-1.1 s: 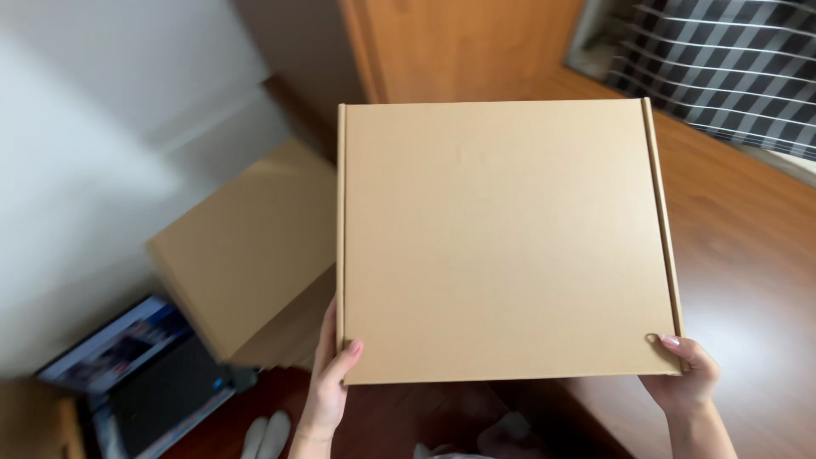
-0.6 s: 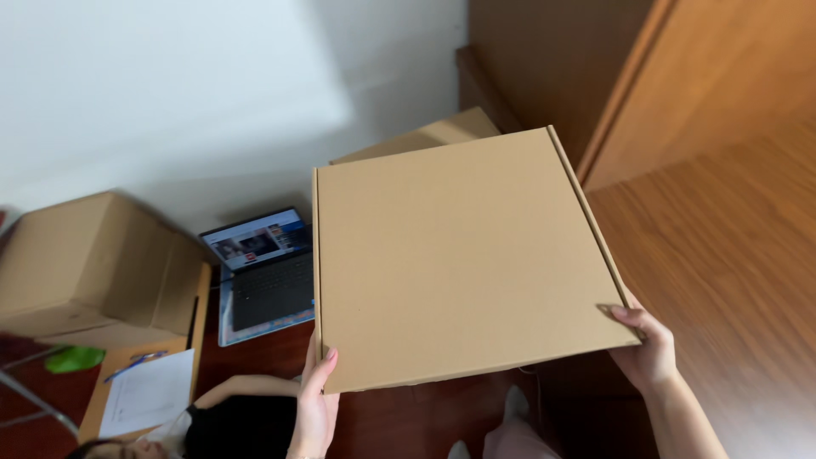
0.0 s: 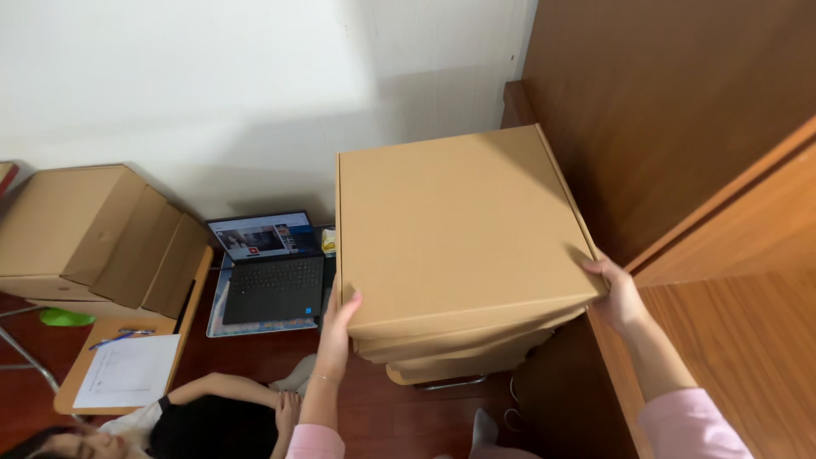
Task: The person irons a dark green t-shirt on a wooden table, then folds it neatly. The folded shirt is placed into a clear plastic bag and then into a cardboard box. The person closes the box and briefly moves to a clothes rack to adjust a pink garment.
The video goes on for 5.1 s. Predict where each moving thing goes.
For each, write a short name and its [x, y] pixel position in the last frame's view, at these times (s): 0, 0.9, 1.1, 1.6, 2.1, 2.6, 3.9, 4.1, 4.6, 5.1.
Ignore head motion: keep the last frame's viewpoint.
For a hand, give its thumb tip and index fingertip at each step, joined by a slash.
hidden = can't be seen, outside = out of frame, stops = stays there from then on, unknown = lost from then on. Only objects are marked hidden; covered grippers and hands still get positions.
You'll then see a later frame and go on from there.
flat closed cardboard box: [462, 232] [462, 219] [438, 217] [438, 217] hidden hidden hidden hidden hidden hidden
left hand: [361, 292]/[352, 267] [368, 269]/[354, 241] [357, 250]/[339, 209] [612, 368]/[630, 367] outside unknown
right hand: [587, 265]/[572, 248] [609, 265]/[601, 258] [647, 344]/[635, 326] outside outside outside unknown

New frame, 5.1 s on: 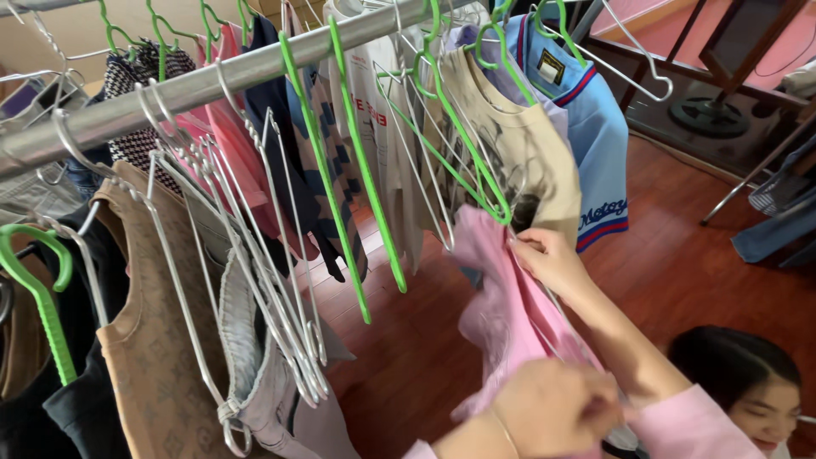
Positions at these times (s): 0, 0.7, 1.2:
pink garment: [520, 329] [441, 346] [425, 352]
white wire hanger: [542, 291] [546, 124] [499, 142]
left hand: [625, 413]/[608, 413] [434, 280]/[441, 286] [416, 287]/[426, 300]
right hand: [510, 242]/[508, 252] [504, 71]/[506, 76] [488, 95]/[489, 75]

